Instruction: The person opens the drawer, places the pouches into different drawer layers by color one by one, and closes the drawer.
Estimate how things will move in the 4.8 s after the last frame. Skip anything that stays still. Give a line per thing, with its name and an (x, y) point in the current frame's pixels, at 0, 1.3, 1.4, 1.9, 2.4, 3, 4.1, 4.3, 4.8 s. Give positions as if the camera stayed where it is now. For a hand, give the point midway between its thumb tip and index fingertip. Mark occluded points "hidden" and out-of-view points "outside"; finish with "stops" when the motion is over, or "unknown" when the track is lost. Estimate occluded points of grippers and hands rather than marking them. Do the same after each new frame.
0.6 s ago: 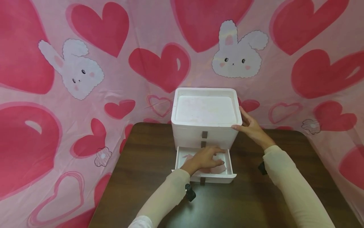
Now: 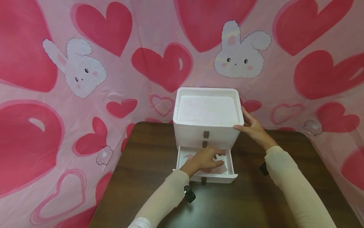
white plastic drawer with brown tab: (205, 172) (205, 172) (205, 172) (205, 172) (205, 172) (205, 172) (204, 168) (203, 166) (204, 161)
left hand: (226, 160) (219, 181) (218, 183) (213, 190) (208, 186) (208, 186) (211, 183) (210, 180) (210, 171)

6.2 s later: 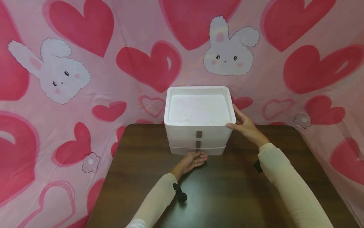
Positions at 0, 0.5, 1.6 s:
left hand: (204, 155) (203, 154) (201, 162)

